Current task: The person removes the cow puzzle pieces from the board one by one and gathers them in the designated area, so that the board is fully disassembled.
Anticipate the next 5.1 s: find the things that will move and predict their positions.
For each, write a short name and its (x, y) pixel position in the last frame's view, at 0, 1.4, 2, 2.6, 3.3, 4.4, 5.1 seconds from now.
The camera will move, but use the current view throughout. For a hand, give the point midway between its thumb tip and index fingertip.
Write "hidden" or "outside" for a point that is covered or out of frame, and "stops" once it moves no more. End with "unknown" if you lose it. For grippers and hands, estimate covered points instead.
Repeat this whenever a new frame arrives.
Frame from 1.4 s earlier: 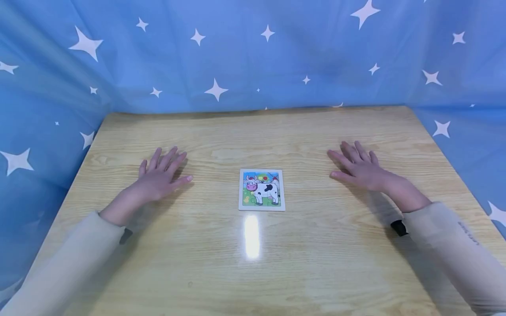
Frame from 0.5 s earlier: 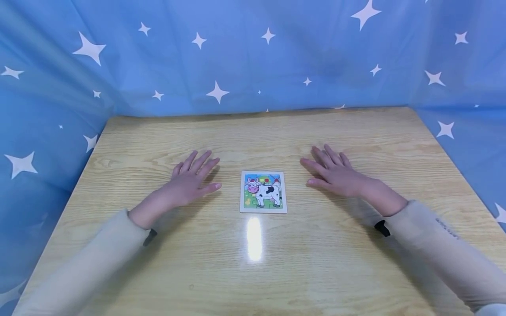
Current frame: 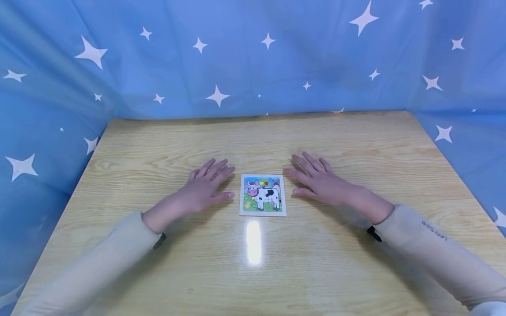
left hand: (238, 180) (254, 190) (253, 194) (252, 194) (253, 193) (252, 192) (251, 181)
right hand: (296, 181) (276, 202) (277, 202) (279, 196) (278, 196) (272, 203) unknown

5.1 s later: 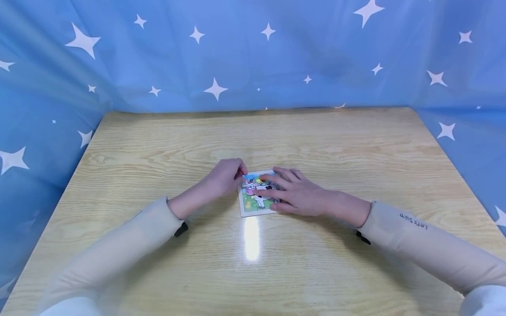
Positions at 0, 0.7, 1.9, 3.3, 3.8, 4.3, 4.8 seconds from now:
blue puzzle piece with cow's horns: (250, 179) (230, 179) (185, 187) (165, 191) stops
left hand: (249, 178) (233, 173) (186, 182) (168, 181) (206, 186) (242, 197) (255, 192)

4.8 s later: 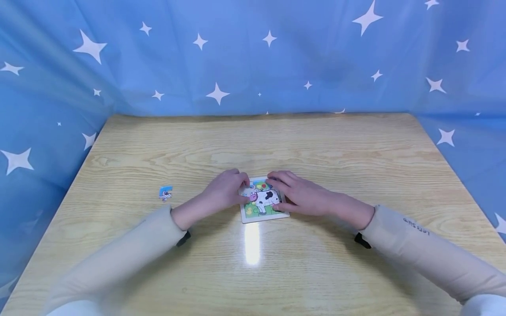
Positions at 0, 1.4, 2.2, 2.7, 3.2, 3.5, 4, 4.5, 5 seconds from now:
puzzle piece with yellow haystack: (261, 186) (261, 185) (261, 183) (253, 182) (239, 184) (230, 183) (213, 185) (194, 187) (186, 186)
left hand: (255, 196) (259, 190) (257, 182) (252, 180) (238, 180) (229, 180) (210, 183) (193, 185) (184, 183)

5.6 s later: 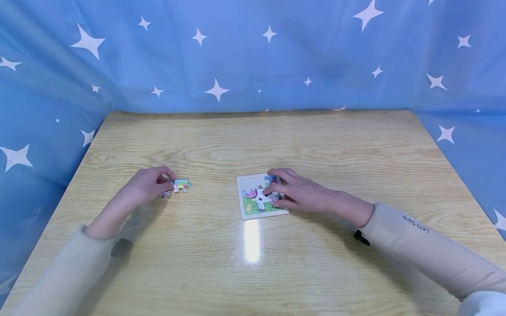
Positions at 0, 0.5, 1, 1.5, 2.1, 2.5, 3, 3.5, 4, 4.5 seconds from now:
left hand: (179, 184) (180, 182) (206, 185) (226, 187) (248, 187) (256, 186) (265, 188) (270, 188) stops
right hand: (276, 201) (276, 201) (276, 197) (276, 189) stops

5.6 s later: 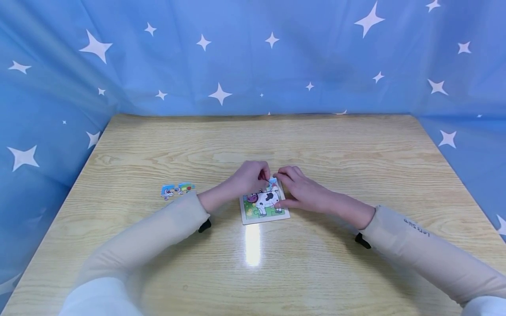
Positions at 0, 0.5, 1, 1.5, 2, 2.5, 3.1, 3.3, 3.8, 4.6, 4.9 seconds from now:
blue puzzle piece with red roof: (273, 183) (265, 182) (249, 185) (233, 184) (218, 184) (206, 185) (202, 186) (202, 186) (201, 186) hidden hidden
left hand: (273, 183) (267, 180) (251, 182) (234, 180) (219, 179) (208, 180) (203, 181) (202, 182) (204, 179) (224, 185) (229, 186)

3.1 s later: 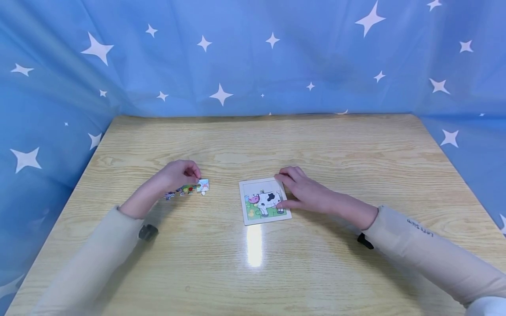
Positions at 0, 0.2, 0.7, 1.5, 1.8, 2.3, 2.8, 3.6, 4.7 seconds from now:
left hand: (205, 182) (204, 183) (205, 179) (225, 185) (231, 187) (243, 195) (251, 198) (256, 202) (258, 202)
right hand: (282, 192) (283, 192) (282, 192) (282, 192) (281, 192) (276, 198) stops

